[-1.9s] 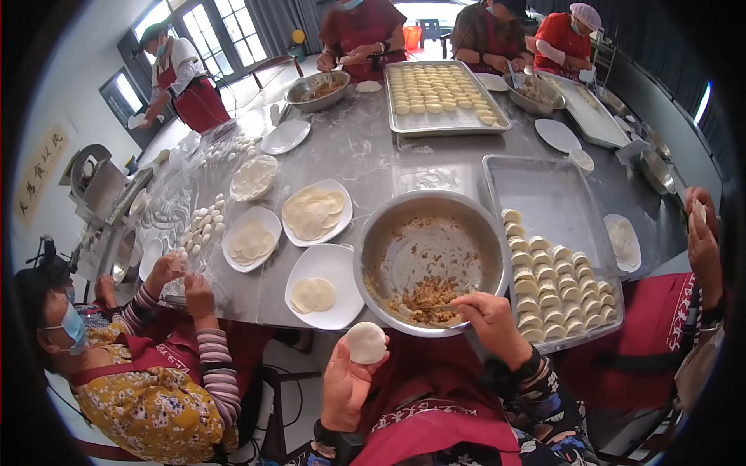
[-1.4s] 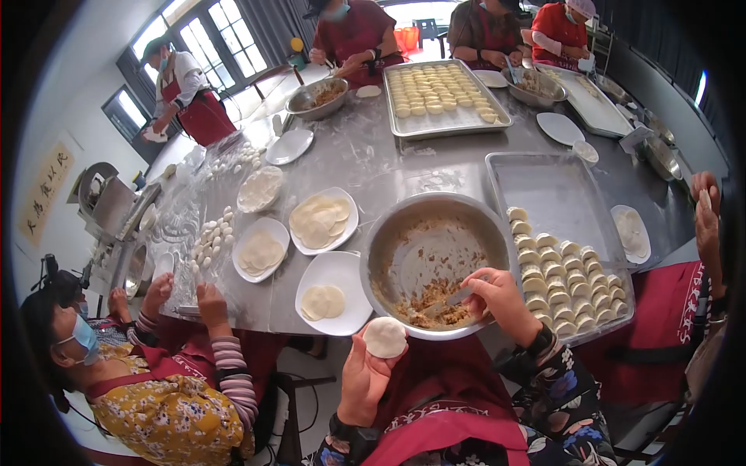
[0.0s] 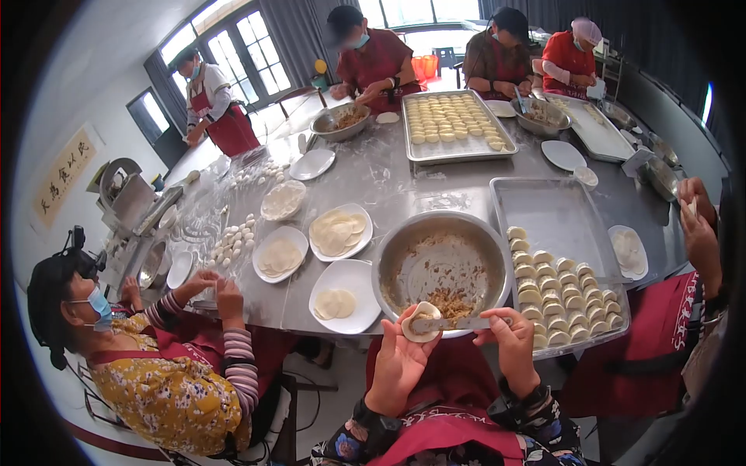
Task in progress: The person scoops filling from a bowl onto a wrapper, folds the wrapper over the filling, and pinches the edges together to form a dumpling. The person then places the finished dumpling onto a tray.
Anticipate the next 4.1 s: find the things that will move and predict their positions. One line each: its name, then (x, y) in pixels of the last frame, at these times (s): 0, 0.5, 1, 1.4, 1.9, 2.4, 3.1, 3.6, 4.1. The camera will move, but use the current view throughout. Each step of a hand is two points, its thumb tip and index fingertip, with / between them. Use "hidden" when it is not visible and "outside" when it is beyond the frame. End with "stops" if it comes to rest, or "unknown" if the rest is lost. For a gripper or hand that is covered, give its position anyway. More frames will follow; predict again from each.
metal filling spatula: (455, 324) (462, 321) (463, 325) (462, 329) (461, 313) (460, 300) (458, 283) (470, 299) (475, 309)
round dumpling wrapper: (422, 322) (418, 328) (414, 333) (425, 336) (431, 314) (429, 298) (425, 280) (424, 286) (447, 296)
right hand: (495, 316)/(485, 313) (504, 314)/(492, 312) (513, 321)/(501, 319) (511, 320)/(498, 320) (503, 305)/(492, 303) (503, 291)/(492, 291) (500, 266)/(488, 268) (514, 284)/(503, 286) (517, 294)/(507, 294)

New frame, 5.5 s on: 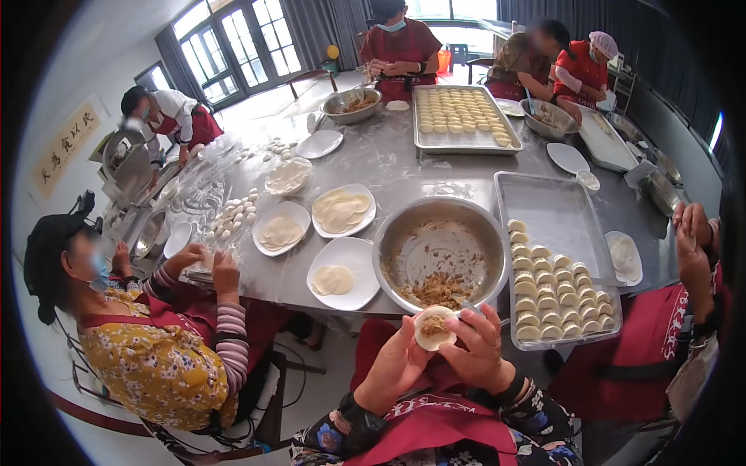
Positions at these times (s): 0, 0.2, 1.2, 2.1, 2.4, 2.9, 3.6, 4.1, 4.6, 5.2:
round dumpling wrapper: (435, 327) (440, 333) (448, 334) (453, 335) (459, 337) (429, 286) (468, 352) (469, 348) (433, 354) (427, 339)
left hand: (402, 315)/(437, 307) (436, 338)/(448, 320) (451, 339)/(451, 315) (456, 339)/(459, 324) (461, 337)/(465, 322) (431, 291)/(438, 276) (469, 361)/(481, 343) (461, 353)/(474, 330) (428, 363)/(440, 342) (425, 345)/(435, 327)
right hand: (447, 348)/(448, 347) (447, 340)/(453, 336) (462, 344)/(471, 328) (469, 339)/(474, 333) (477, 342)/(482, 334) (435, 295)/(445, 280) (479, 356)/(486, 351) (472, 359)/(483, 353) (441, 355)/(448, 349) (433, 343)/(438, 340)

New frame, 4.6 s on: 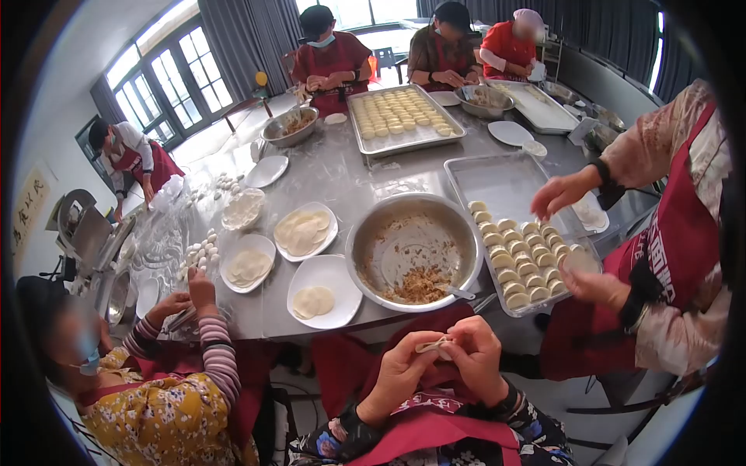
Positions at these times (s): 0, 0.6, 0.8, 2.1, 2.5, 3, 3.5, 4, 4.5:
round dumpling wrapper: (435, 345) (424, 332) (424, 334) (419, 334) (417, 335) (420, 341) (436, 345) (437, 347) (429, 343)
left hand: (432, 355)/(437, 332) (423, 339)/(427, 319) (427, 341)/(431, 320) (418, 341)/(422, 321) (420, 347)/(414, 316) (420, 346)/(412, 315) (434, 352)/(434, 328) (437, 350)/(435, 334) (436, 349)/(431, 328)
right hand: (443, 343)/(449, 335) (431, 334)/(435, 330) (433, 332)/(437, 327) (421, 336)/(426, 329) (420, 336)/(422, 328) (418, 339)/(421, 320) (429, 349)/(422, 340) (432, 346)/(426, 337) (433, 341)/(428, 332)

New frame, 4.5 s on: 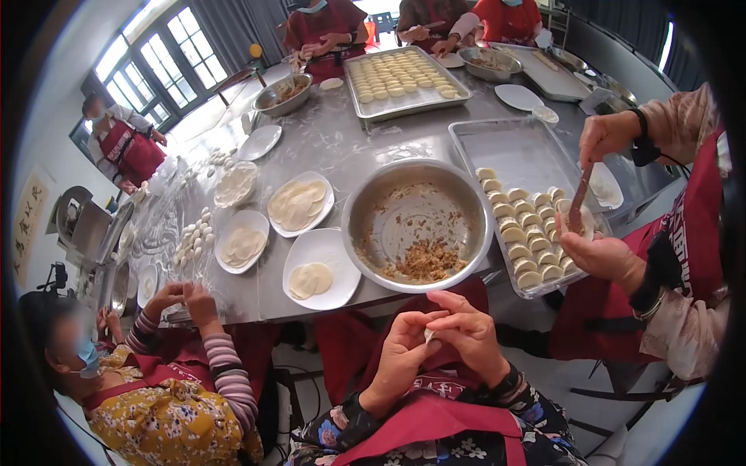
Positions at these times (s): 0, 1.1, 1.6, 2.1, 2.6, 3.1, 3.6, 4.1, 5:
round dumpling wrapper: (430, 334) (446, 337) (442, 338) (441, 335) (442, 339) (441, 342) (441, 344) (450, 333) (457, 333)
left hand: (439, 342)/(433, 317) (417, 318)/(453, 316) (414, 318)/(452, 316) (418, 313)/(455, 313) (425, 313)/(459, 316) (429, 311)/(463, 319) (429, 310)/(466, 319) (425, 304)/(464, 305) (426, 304)/(469, 301)
right hand: (435, 333)/(430, 323) (454, 329)/(447, 316) (447, 334)/(445, 318) (446, 331)/(440, 320) (447, 336)/(440, 326) (440, 347)/(439, 340) (449, 341)/(443, 336) (455, 332)/(450, 320) (453, 335)/(448, 318)

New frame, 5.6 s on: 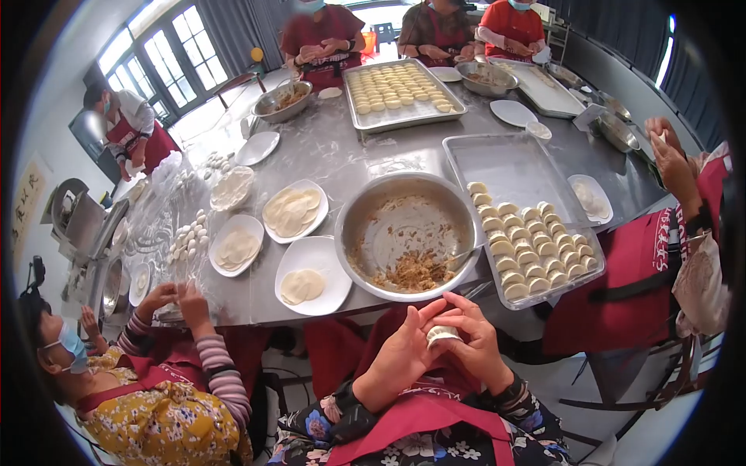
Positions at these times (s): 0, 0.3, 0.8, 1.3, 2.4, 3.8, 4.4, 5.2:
round dumpling wrapper: (443, 334) (478, 297) (518, 186) (498, 198) (497, 197) hidden hidden hidden
left hand: (408, 307)/(447, 303) (399, 288)/(438, 282) (236, 299)/(258, 283) (263, 289)/(283, 275) (286, 282)/(280, 270) (288, 274)/(288, 273) (298, 303)/(297, 298) (295, 309)/(293, 294)
right hand: (439, 341)/(437, 321) (478, 301)/(473, 286) (521, 187)/(519, 179) (500, 197)/(496, 192) (507, 201)/(501, 192) (315, 310)/(303, 275) (312, 309)/(301, 276) (324, 318)/(314, 303)

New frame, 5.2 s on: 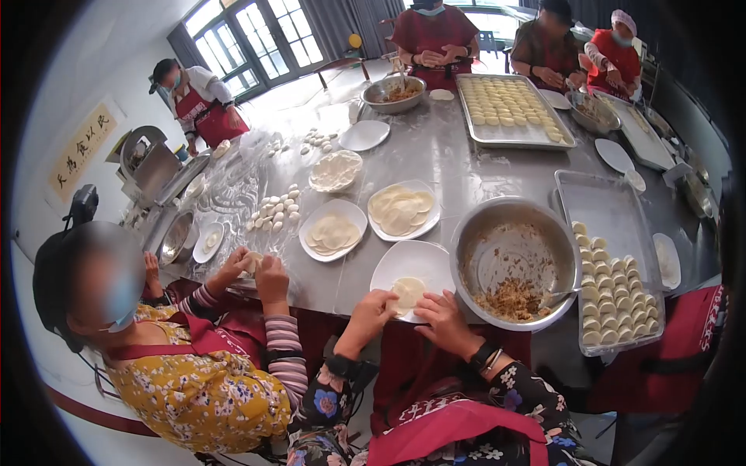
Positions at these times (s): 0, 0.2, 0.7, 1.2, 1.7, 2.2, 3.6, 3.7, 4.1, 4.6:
round dumpling wrapper: (406, 295) (403, 302) (394, 312) (368, 299) (440, 338) (501, 341) (503, 347) (508, 342) (502, 343) (479, 356)
left hand: (394, 312)/(395, 297) (396, 325)/(399, 308) (397, 321)/(398, 314) (354, 291)/(357, 293) (432, 322)/(434, 317) (469, 310)/(497, 304) (512, 342)/(516, 319) (502, 328)/(508, 315) (491, 335)/(499, 329) (448, 338)/(494, 340)
right hand: (421, 327)/(417, 311) (424, 333)/(421, 317) (419, 338)/(413, 306) (422, 339)/(414, 311) (454, 335)/(446, 326) (511, 346)/(510, 336) (521, 342)/(517, 336) (529, 335)/(523, 332) (518, 345)/(518, 340) (496, 380)/(494, 367)

